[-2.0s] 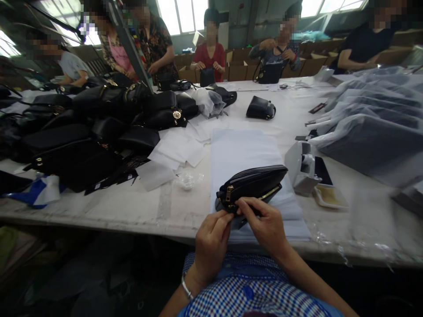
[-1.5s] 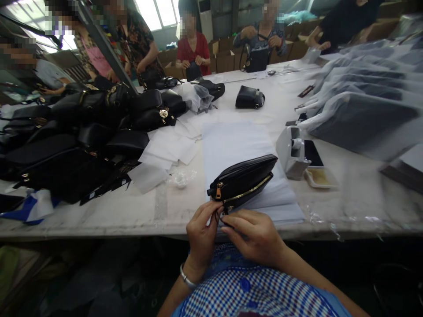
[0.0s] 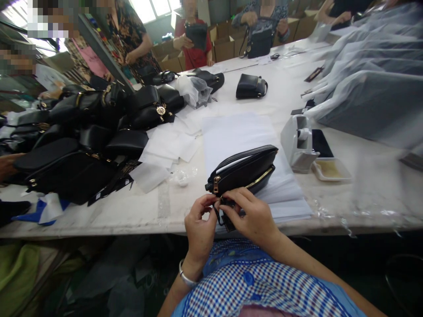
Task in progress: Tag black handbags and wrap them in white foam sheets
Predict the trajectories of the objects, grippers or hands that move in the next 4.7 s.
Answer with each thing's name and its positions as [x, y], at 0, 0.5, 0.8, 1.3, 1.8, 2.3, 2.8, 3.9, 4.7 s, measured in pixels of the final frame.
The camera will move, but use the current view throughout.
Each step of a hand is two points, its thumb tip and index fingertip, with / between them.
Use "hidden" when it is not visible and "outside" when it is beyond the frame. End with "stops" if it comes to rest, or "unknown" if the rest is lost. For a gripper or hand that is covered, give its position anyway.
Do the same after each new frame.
black handbag with gold zipper: [243, 173] [244, 172] [244, 172] [240, 176] [240, 177] [239, 176] [242, 163] [242, 161] [245, 162]
black hang tag with string: [229, 223] [230, 222] [233, 223] [216, 222] [224, 238] [224, 233] [237, 191] hidden [224, 188]
left hand: [217, 204]/[215, 198] [218, 204]/[215, 198] [216, 207]/[213, 201] [207, 229]/[212, 221] [216, 217]/[218, 212] [206, 199]/[202, 191] [215, 176]/[213, 169] [213, 178]/[209, 174] [193, 178]/[192, 172]
right hand: [224, 204]/[224, 198] [228, 199]/[223, 199] [229, 200]/[221, 197] [218, 215]/[211, 218] [218, 219]/[215, 218] [225, 202]/[223, 203] [232, 156]/[232, 155] [216, 181]/[216, 181] [228, 189]/[224, 187]

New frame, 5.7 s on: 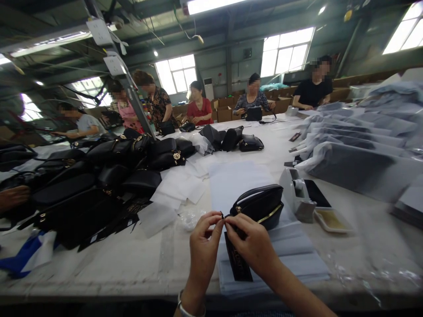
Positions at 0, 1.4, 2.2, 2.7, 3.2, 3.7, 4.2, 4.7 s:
black handbag with gold zipper: [258, 207] [257, 213] [258, 208] [257, 208] [254, 212] [251, 220] [249, 206] [255, 203]
black hang tag with string: [238, 259] [260, 233] [235, 236] [227, 228] [215, 237] [176, 258] [214, 208] [214, 208]
small white foam sheet: hidden hidden hidden hidden hidden hidden [179, 187] [181, 178]
left hand: [222, 222]/[224, 221] [220, 221]/[215, 204] [225, 228]/[219, 211] [220, 225]/[211, 208] [208, 236]/[202, 221] [158, 259]/[151, 253] [185, 213]/[188, 207] [190, 186]/[187, 178]
right hand: [229, 225]/[223, 224] [266, 240]/[266, 228] [232, 229]/[221, 204] [229, 226]/[219, 200] [248, 203]/[240, 191] [259, 206]/[253, 200] [250, 197]/[243, 182] [249, 220]/[240, 210]

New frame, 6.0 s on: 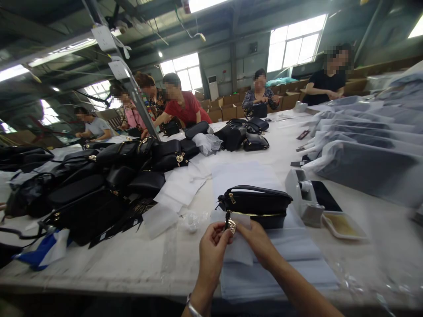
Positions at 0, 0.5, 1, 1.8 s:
small white foam sheet: [239, 240] [225, 234] [228, 226] [228, 234]
left hand: [231, 230]/[227, 225] [214, 220]/[210, 214] [230, 225]/[231, 228] [229, 229]/[232, 231]

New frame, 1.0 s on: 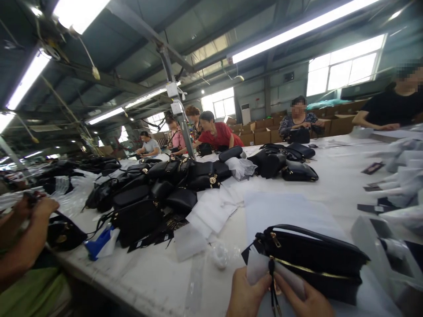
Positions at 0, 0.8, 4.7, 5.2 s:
small white foam sheet: [271, 275] [272, 287] hidden hidden
right hand: [278, 276]/[279, 271] [279, 275]/[276, 276] outside/[421, 269] outside

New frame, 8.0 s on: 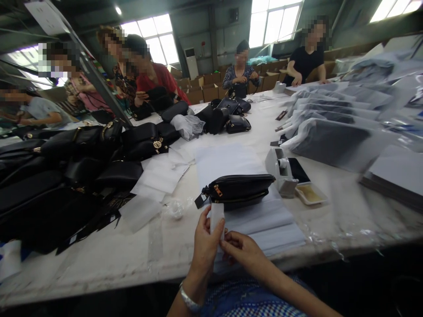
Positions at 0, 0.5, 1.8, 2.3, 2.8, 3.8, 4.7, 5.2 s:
black handbag with gold zipper: [240, 190] [240, 190] [240, 190] [240, 190] [240, 190] [240, 190] [239, 189] [229, 168]
small white foam sheet: [217, 224] [216, 224] [214, 224] [214, 223] [215, 225] [215, 223] [202, 206] [202, 206]
piece of clear tape: hidden hidden [294, 189] [216, 237] [218, 238] hidden hidden hidden
left hand: [224, 218]/[212, 206] [217, 238]/[217, 234] [215, 234]/[213, 232] [214, 237]/[215, 233] [211, 238]/[216, 235] [212, 230]/[205, 220] [233, 225]/[231, 210] unknown
right hand: [220, 242]/[222, 249] [220, 242]/[220, 252] [290, 189]/[290, 192] [218, 235]/[221, 246] [220, 235]/[213, 239] [222, 225]/[219, 210] [265, 189]/[240, 178] [255, 178]/[237, 168]

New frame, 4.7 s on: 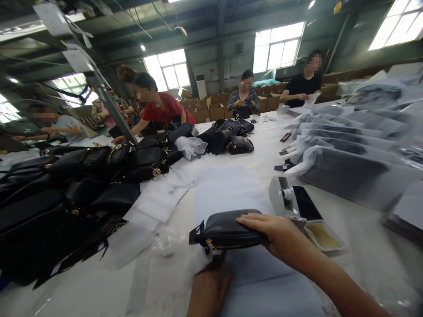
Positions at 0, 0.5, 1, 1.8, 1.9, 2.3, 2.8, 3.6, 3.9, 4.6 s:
black handbag with gold zipper: [235, 230] [227, 199] [231, 219] [235, 221] [234, 216] [233, 217] [234, 217] [236, 221] stops
large white foam sheet: [230, 194] [230, 194] [230, 194] [230, 194] [230, 194] [230, 194] [230, 194] [219, 183] [218, 181] [218, 179]
right hand: [264, 234]/[236, 218] [255, 214]/[234, 202] [262, 233]/[238, 224] [260, 242]/[239, 229] [264, 250]/[244, 233] [319, 237]/[318, 229] [242, 178]/[240, 180] [235, 178]/[235, 177] [235, 179]/[236, 177] [233, 192]/[230, 191]

